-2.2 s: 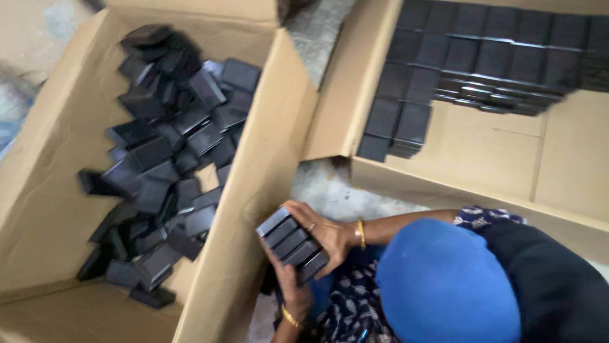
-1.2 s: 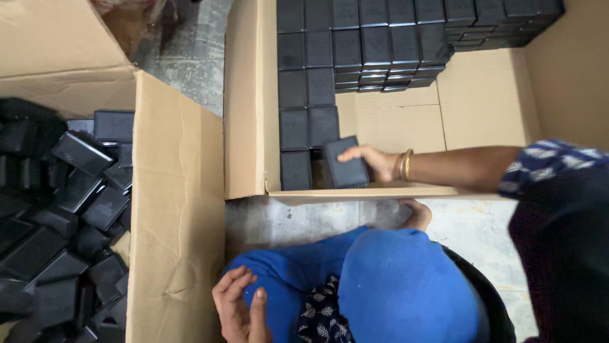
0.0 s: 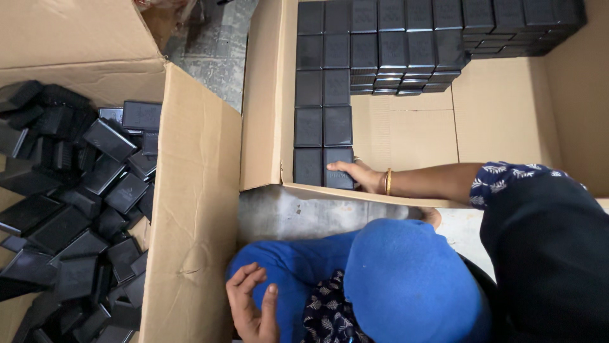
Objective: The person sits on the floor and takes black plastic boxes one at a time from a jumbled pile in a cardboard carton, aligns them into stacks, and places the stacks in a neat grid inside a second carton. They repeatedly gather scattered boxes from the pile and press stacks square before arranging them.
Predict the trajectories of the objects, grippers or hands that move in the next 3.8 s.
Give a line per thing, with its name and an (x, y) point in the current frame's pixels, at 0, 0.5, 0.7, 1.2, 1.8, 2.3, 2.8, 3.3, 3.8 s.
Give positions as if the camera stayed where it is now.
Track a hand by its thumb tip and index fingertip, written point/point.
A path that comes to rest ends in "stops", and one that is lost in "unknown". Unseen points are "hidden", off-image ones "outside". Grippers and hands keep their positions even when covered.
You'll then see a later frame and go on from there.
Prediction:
stack of black plastic boxes: hidden hidden hidden hidden hidden hidden (168, 247) (136, 208) (215, 216)
left hand: (273, 286)/(262, 271) (280, 281)/(269, 266) (268, 291)/(258, 277) outside (99, 308)/outside (209, 266)/(174, 268) (174, 248)/(170, 251) (128, 233)/(112, 214) (171, 222)/(155, 205)
right hand: (332, 167)/(340, 167) (325, 157)/(328, 159) (329, 151)/(327, 153) (354, 91)/(359, 77) (270, 199)/(243, 166) (267, 198)/(245, 168) (267, 194)/(249, 170) (214, 228)/(176, 172) (234, 204)/(221, 191)

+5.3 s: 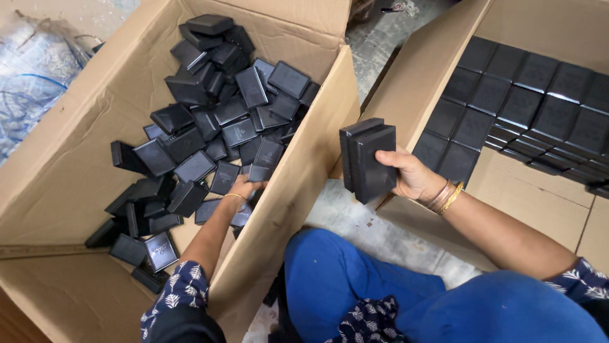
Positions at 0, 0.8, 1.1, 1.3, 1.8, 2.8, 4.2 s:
stack of black plastic boxes: (368, 160) (368, 162) (361, 164) (359, 175) (314, 246) (317, 279) (492, 185)
left hand: (270, 182)/(258, 170) (280, 156)/(244, 124) (282, 160)/(265, 155) (271, 145)/(254, 130) (311, 271)/(264, 205) (285, 268)/(291, 244) (320, 257)/(299, 228)
right hand: (381, 154)/(361, 146) (379, 157)/(357, 148) (370, 163)/(352, 148) (359, 186)/(347, 160) (340, 289)/(327, 243) (342, 324)/(318, 235) (493, 177)/(486, 169)

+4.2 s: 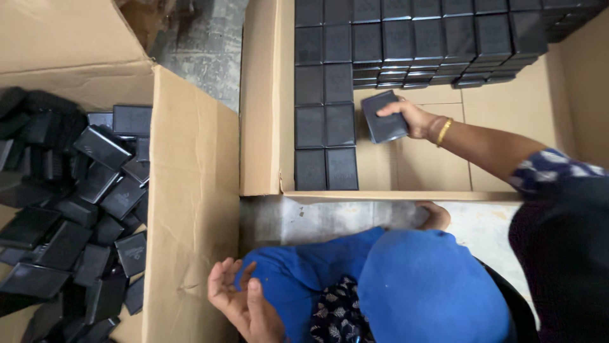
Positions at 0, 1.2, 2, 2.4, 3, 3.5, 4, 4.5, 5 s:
stack of black plastic boxes: hidden hidden hidden hidden hidden (66, 286) (74, 277) (84, 281) (93, 277)
left hand: (253, 282)/(219, 267) outside outside (95, 308)/(67, 335) (35, 333)/(42, 325) (74, 275)/(67, 301) (66, 262)/(79, 262) (92, 268)/(76, 274) (78, 260)/(93, 264)
right hand: (381, 110)/(374, 105) (340, 66)/(346, 48) (268, 213)/(247, 185) (268, 214)/(247, 186) (266, 212)/(247, 189) stops

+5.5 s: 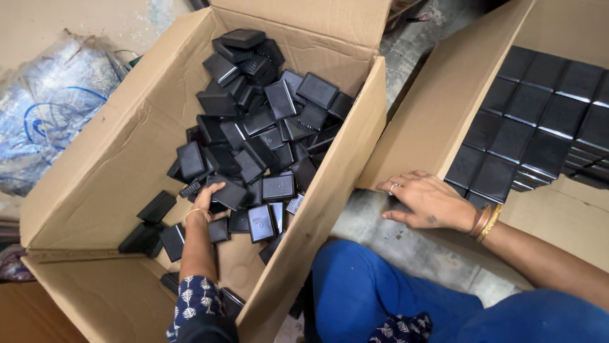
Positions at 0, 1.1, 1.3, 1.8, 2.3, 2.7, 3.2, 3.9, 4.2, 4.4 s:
stack of black plastic boxes: (221, 192) (348, 201) (373, 199) (375, 243) (380, 263) (369, 290) (349, 292) (355, 293) stops
left hand: (222, 180)/(219, 183) (364, 249)/(345, 192) (375, 248)/(343, 179) (237, 144)/(229, 162) (265, 163)/(243, 159) (316, 256)/(299, 216) (329, 274)/(325, 249) (340, 306)/(313, 249) (338, 306)/(316, 252) (338, 301)/(314, 247)
right hand: (386, 218)/(377, 187) (356, 244)/(356, 181) (387, 218)/(366, 182) (390, 254)/(367, 204) (394, 281)/(374, 229) (394, 318)/(370, 255) (374, 338)/(365, 264) outside/(364, 248) (373, 337)/(366, 249) (381, 338)/(368, 248)

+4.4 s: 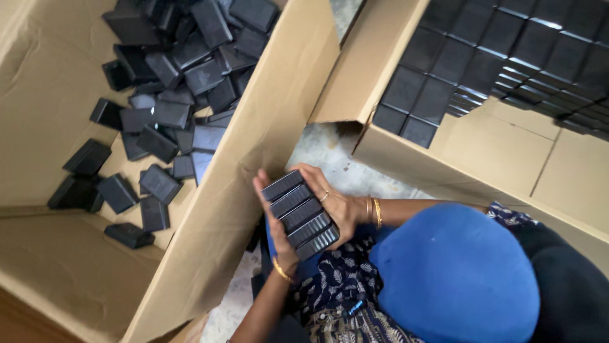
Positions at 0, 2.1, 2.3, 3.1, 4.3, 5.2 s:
stack of black plastic boxes: (300, 214) hidden (463, 115) stops
stack of black plastic boxes: hidden hidden hidden (265, 226) (326, 184) (319, 188)
right hand: (321, 251)/(303, 169) (409, 107)/(426, 75) (351, 133)/(351, 105) (326, 240)/(273, 204) (332, 200)/(314, 185) (325, 205)/(311, 187)

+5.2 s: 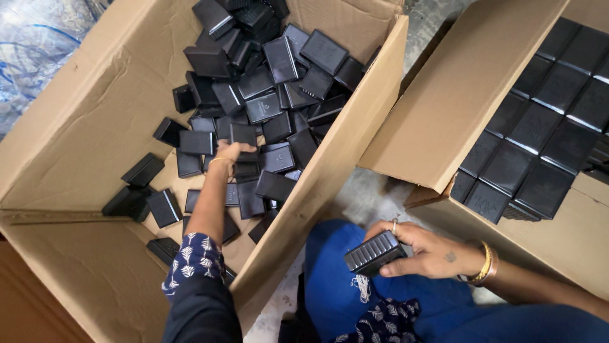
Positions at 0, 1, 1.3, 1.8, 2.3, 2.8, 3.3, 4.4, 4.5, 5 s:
stack of black plastic boxes: (375, 253) (375, 247) (366, 229) (370, 237) (331, 269) (339, 263) (374, 219) (350, 280) stops
white string bundle: (362, 287) (362, 287) (362, 287) (362, 287) (367, 285) (372, 284) (377, 283) hidden hidden hidden
left hand: (252, 149)/(234, 142) (275, 207)/(276, 184) (249, 192)/(249, 166) (303, 249)/(277, 180) (306, 285)/(287, 231) (312, 266)/(296, 222) (362, 289)/(369, 278) (230, 236)/(209, 200) (238, 237)/(222, 207) (225, 230)/(232, 221)
right hand: (380, 275)/(365, 251) (380, 267)/(365, 242) (371, 238)/(356, 212) (366, 260)/(364, 232) (350, 305)/(343, 229) (347, 299)/(344, 218) (368, 262)/(399, 173) (365, 312)/(345, 236) stops

